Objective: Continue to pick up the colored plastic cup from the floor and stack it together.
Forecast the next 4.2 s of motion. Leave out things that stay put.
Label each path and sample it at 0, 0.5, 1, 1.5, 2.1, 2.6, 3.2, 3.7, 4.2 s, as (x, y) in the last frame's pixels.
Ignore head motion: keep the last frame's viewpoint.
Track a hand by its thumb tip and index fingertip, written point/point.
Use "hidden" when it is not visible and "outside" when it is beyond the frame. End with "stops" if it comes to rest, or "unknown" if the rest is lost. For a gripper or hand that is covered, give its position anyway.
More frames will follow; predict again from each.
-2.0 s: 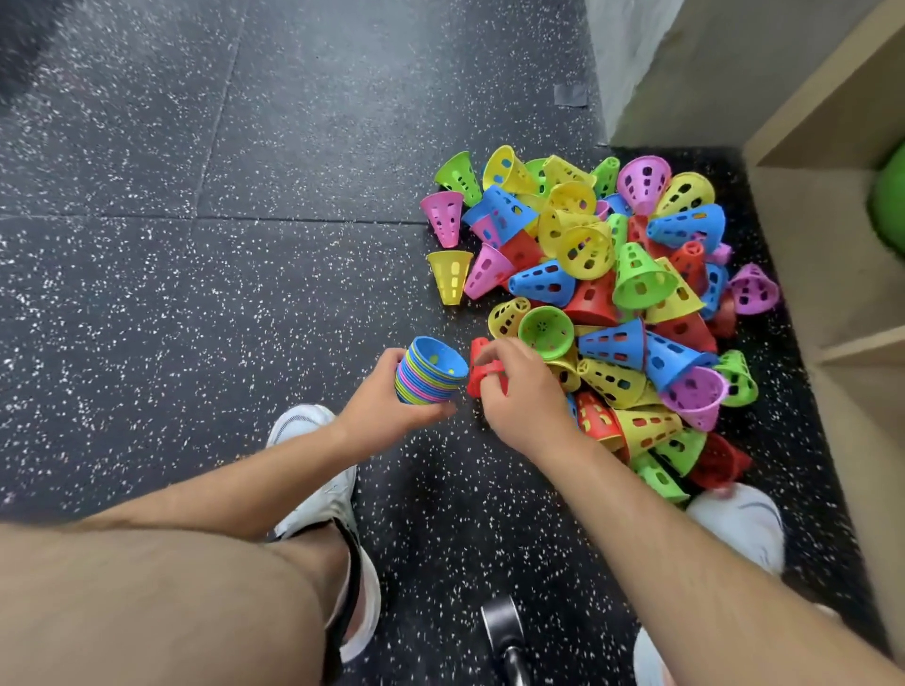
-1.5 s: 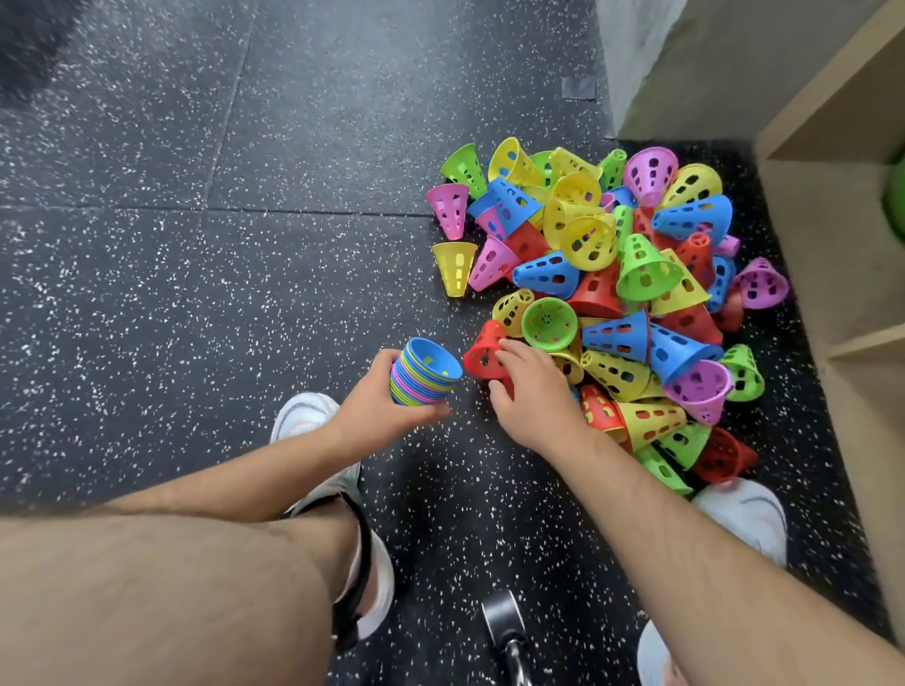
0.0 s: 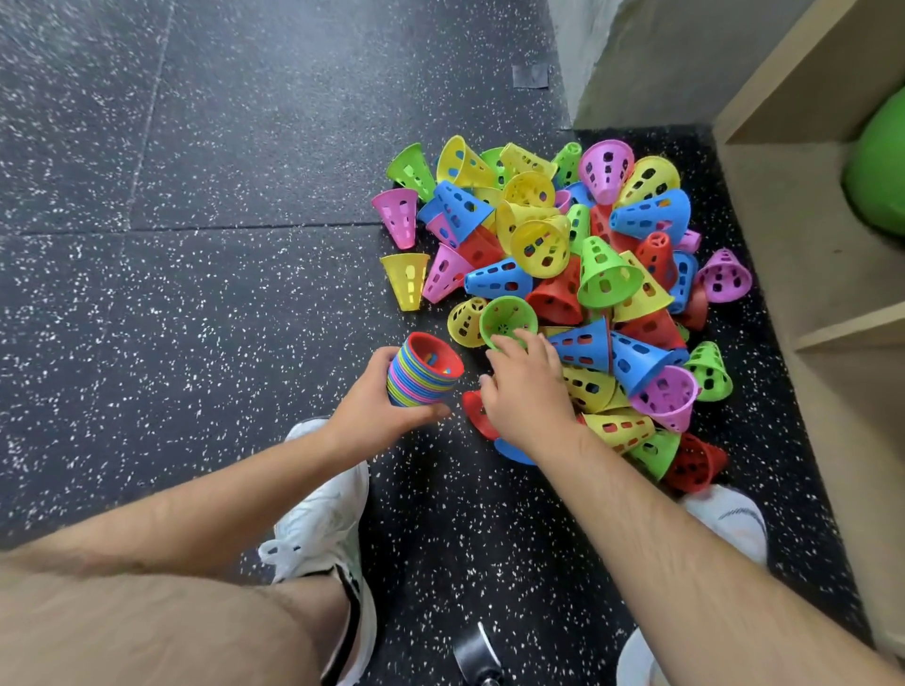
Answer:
stack of colored plastic cups: (421, 372) (408, 372) (411, 388) (422, 393) (422, 393) (423, 407) (424, 398) (424, 398) (428, 418)
nested green and pink cups: (508, 322) (474, 328) (440, 357) (442, 380) (441, 380) hidden hidden hidden hidden
red plastic cup: (477, 413) (477, 413) (480, 410) (483, 408) (510, 373) (448, 394) (446, 386) (446, 384) hidden
yellow plastic cup: (525, 366) (525, 366) (525, 366) (525, 366) (525, 366) (525, 366) (513, 367) (508, 359) (459, 406)
left hand: (448, 409)/(415, 360) (432, 409)/(404, 365) (434, 426)/(414, 374) (435, 438)/(423, 383) (434, 438)/(420, 383) (434, 453)/(426, 393) (434, 445)/(423, 389) (435, 442)/(424, 388) (434, 464)/(432, 402)
right hand: (484, 371)/(489, 351) (493, 338)/(483, 317) (462, 366)/(451, 345) (490, 421)/(486, 423) (480, 381)/(526, 358) (435, 402)/(460, 362) (495, 398)/(508, 376) (472, 368)/(520, 345) (446, 412)/(463, 373)

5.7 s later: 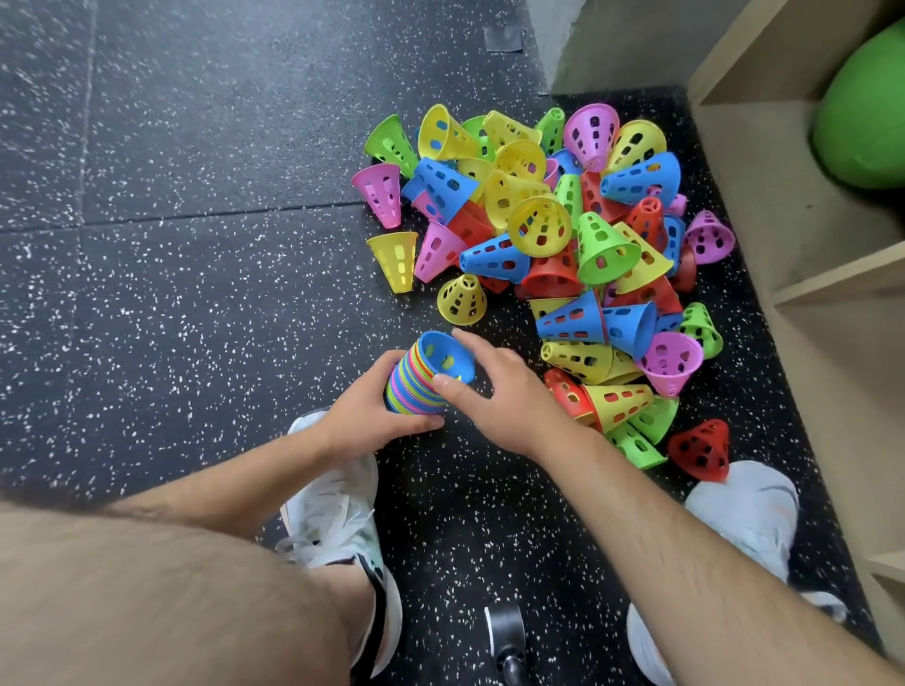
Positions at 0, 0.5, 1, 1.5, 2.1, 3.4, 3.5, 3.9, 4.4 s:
stack of colored plastic cups: (426, 376) (414, 355) stops
blue plastic cup: (447, 358) (431, 313) (429, 311) (423, 315) (418, 317) hidden hidden hidden hidden
yellow plastic cup: (461, 300) (461, 300) (461, 300) (461, 300) (464, 372) (436, 334) (435, 334) (436, 333) hidden
yellow plastic cup: (539, 226) (539, 226) (539, 226) (539, 226) (539, 226) (507, 243) (503, 246) (498, 264) (445, 334)
left hand: (443, 422)/(425, 364) (438, 398)/(412, 348) (435, 399)/(413, 347) (433, 400)/(410, 349) (434, 399)/(409, 352) (436, 399)/(413, 353) (436, 399)/(413, 352) (435, 399)/(413, 352) (438, 408)/(418, 354)
right hand: (441, 377)/(456, 328) (461, 308)/(471, 274) (464, 321)/(479, 329) (466, 319)/(478, 281) (464, 351)/(469, 341) (511, 285)/(509, 267) (512, 285)/(512, 266) (470, 279)/(512, 251) (431, 334)/(442, 302)

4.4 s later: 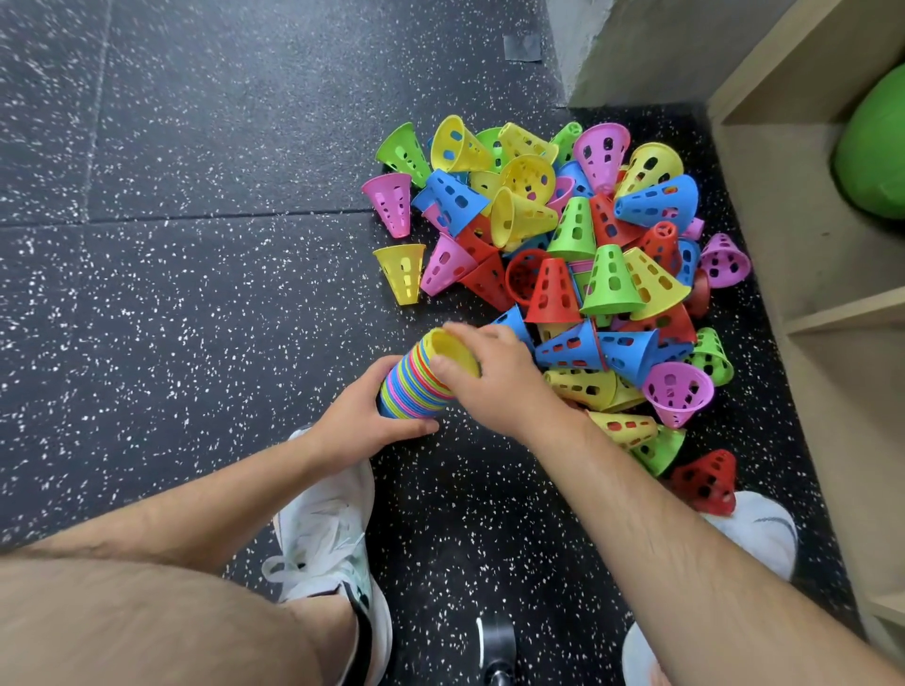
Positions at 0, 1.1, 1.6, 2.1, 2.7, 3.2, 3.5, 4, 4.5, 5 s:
stack of colored plastic cups: (421, 378) (424, 375) (418, 369) (409, 359) (355, 316) (357, 315) (364, 318) (357, 321) (362, 325) (390, 327)
blue plastic cup: (512, 325) (482, 364) (477, 326) (417, 291) (332, 249) (333, 255) (346, 269) hidden hidden hidden
yellow plastic cup: (400, 270) (400, 270) (400, 270) (400, 270) (400, 270) (410, 261) (413, 255) (378, 296) (383, 301) (412, 307)
red plastic cup: (553, 293) (553, 293) (553, 293) (553, 293) (553, 293) (553, 293) (553, 293) (553, 293) (429, 347) (480, 258)
left hand: (439, 429)/(421, 370) (438, 424)/(420, 368) (437, 414)/(413, 369) (432, 402)/(406, 364) (375, 361)/(349, 324) (368, 361)/(344, 317) (374, 364)/(349, 319) (368, 368)/(341, 321) (374, 373)/(347, 324) (397, 374)/(376, 324)
right hand: (435, 354)/(447, 320) (488, 365)/(489, 355) (509, 300)/(498, 299) (458, 296)/(448, 296) (403, 262)/(393, 227) (410, 262)/(416, 260) (425, 252)/(434, 259) (404, 332)/(404, 316) (442, 371)/(434, 353) (460, 273)/(502, 240)

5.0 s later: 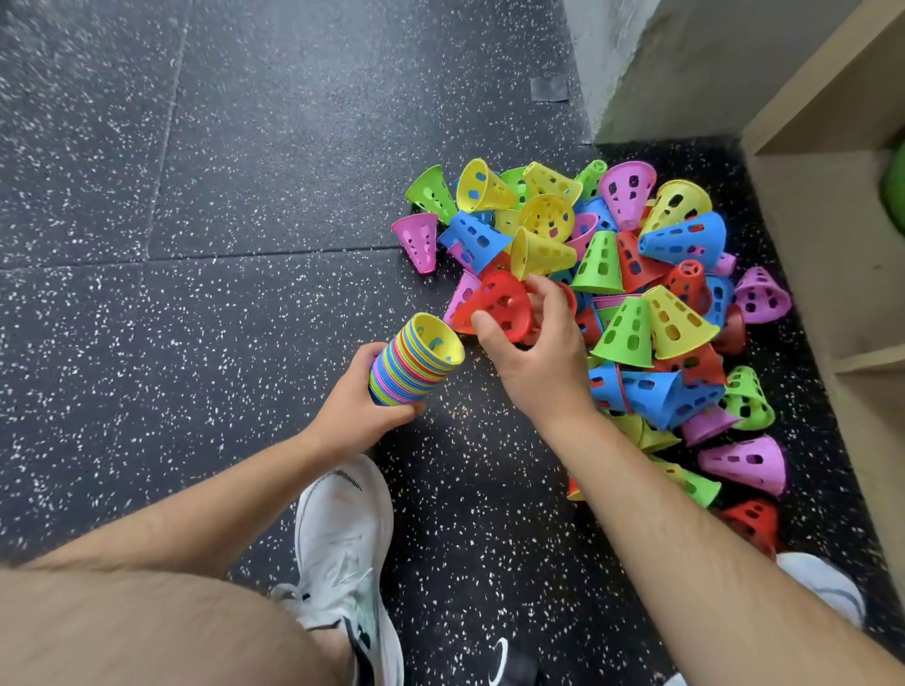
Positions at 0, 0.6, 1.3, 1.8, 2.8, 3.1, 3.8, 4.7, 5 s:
stack of colored plastic cups: (413, 362) (431, 348) (407, 329) (410, 344) (407, 346) (404, 348) (412, 347) (398, 352) (394, 352)
red plastic cup: (493, 307) (451, 317) (427, 304) (430, 319) hidden hidden hidden hidden hidden
blue plastic cup: (477, 242) (477, 242) (472, 242) (468, 293) (430, 321) (427, 323) (432, 320) hidden hidden
red plastic cup: (496, 276) (496, 276) hidden hidden (476, 284) (471, 281) (457, 279) (416, 326) (411, 323)
pink plastic cup: (462, 294) (462, 294) (462, 294) (462, 294) (462, 294) (462, 294) (462, 294) (440, 344) (447, 295)
left hand: (418, 409)/(399, 359) (443, 400)/(422, 350) (420, 377)/(398, 333) (419, 392)/(396, 347) (420, 396)/(395, 352) (416, 396)/(390, 352) (423, 396)/(399, 353) (406, 404)/(386, 363) (405, 404)/(383, 363)
right hand: (478, 316)/(521, 281) (461, 314)/(471, 297) (476, 264)/(479, 255) (498, 288)/(495, 266) (473, 308)/(476, 292) (475, 309)/(468, 299) (482, 268)/(473, 259) (448, 333)/(449, 321) (466, 309)/(468, 306)

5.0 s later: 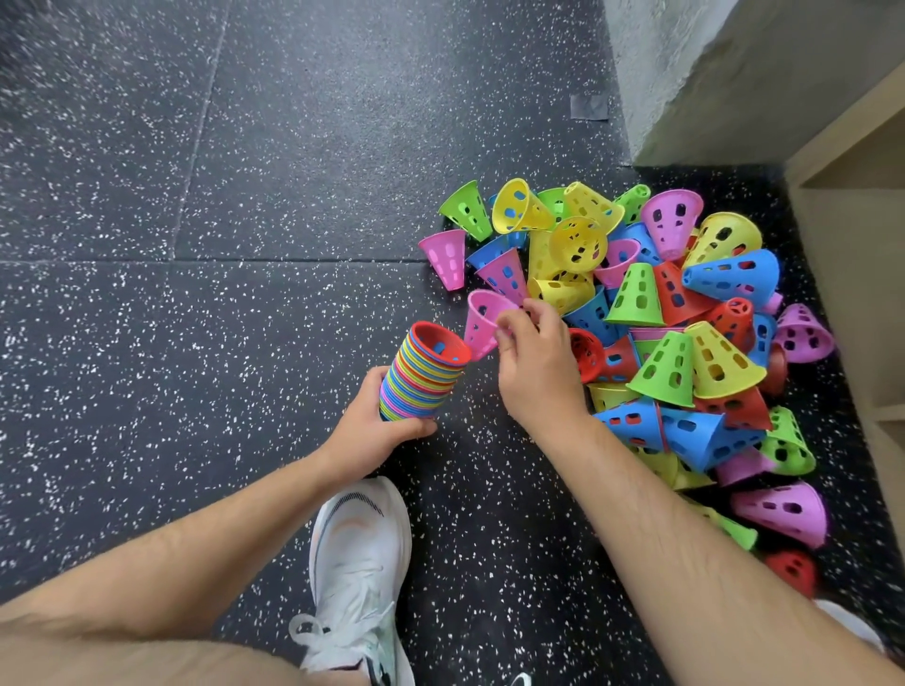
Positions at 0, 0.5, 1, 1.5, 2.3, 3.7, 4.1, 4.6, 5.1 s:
stack of colored plastic cups: (423, 373) (430, 383) (444, 392) (460, 390) (462, 390) (464, 389) (466, 390) (482, 405) (534, 427)
pink plastic cup: (486, 321) (461, 354) (474, 374) (484, 366) (480, 368) hidden hidden hidden hidden
red plastic cup: hidden hidden (526, 383) (532, 376) (515, 348) (488, 364) (492, 366) hidden hidden
red plastic cup: (584, 355) (584, 355) (584, 355) (584, 355) hidden (560, 333) (539, 334) (520, 384) (568, 416)
left hand: (432, 429)/(410, 383) (438, 439)/(416, 388) (447, 450)/(425, 403) (465, 448)/(450, 392) (471, 447)/(452, 395) (470, 448)/(451, 393) (466, 450)/(452, 394) (475, 468)/(465, 401) (513, 483)/(519, 418)
right hand: (501, 335)/(503, 331) (481, 365)/(475, 358) (522, 379)/(512, 353) (539, 402)/(529, 374) (534, 342)/(532, 344) (528, 345)/(571, 324) (512, 347)/(553, 321) (508, 387)/(528, 364) (625, 407)/(636, 398)

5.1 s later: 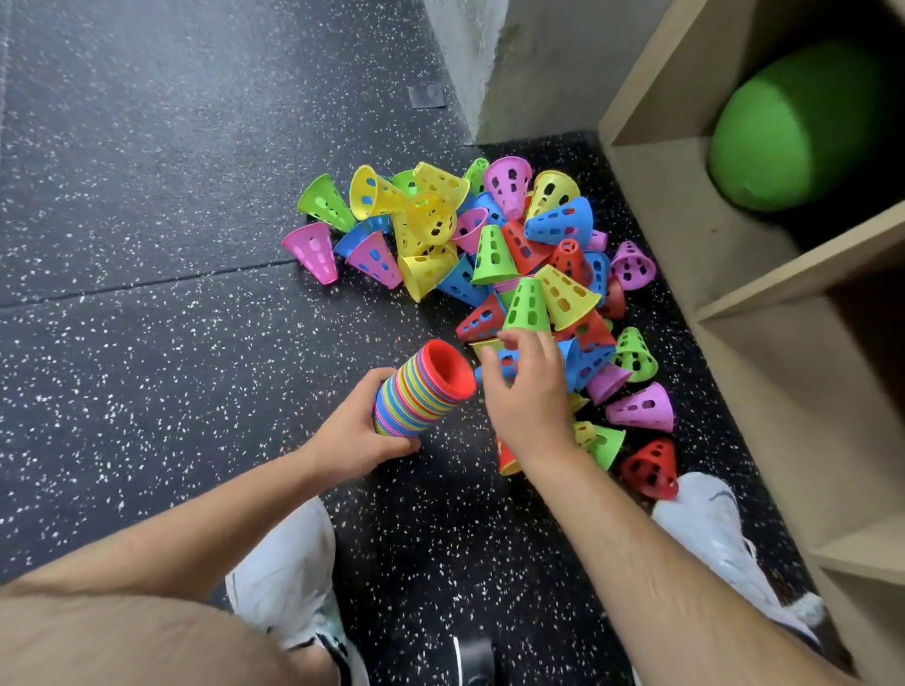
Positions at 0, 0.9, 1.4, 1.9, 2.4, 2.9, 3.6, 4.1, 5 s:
stack of colored plastic cups: (423, 389) (436, 386) (433, 384) (407, 370) (354, 367) (368, 369) (387, 381) (411, 399) (403, 389)
nested blue and red cups: (498, 366) (512, 337) (467, 355) (425, 336) (357, 326) (378, 332) hidden hidden hidden
green plastic cup: (526, 307) (526, 307) (526, 307) (526, 307) (366, 296) (399, 276) (373, 357) (439, 385) hidden
blue plastic cup: (568, 362) (568, 362) (568, 362) (568, 362) (568, 362) (568, 362) (568, 362) (523, 359) (437, 364)
left hand: (414, 445)/(408, 385) (430, 443)/(419, 382) (435, 441)/(419, 378) (420, 429)/(395, 376) (374, 421)/(344, 379) (380, 427)/(355, 375) (385, 440)/(370, 380) (394, 455)/(393, 394) (396, 449)/(390, 389)
right hand: (489, 348)/(500, 339) (539, 344)/(528, 341) (483, 378)/(472, 370) (488, 356)/(468, 344) (406, 361)/(391, 325) (420, 301)/(465, 287) (417, 356)/(429, 328) (491, 394)/(497, 383) (464, 382)/(446, 363)

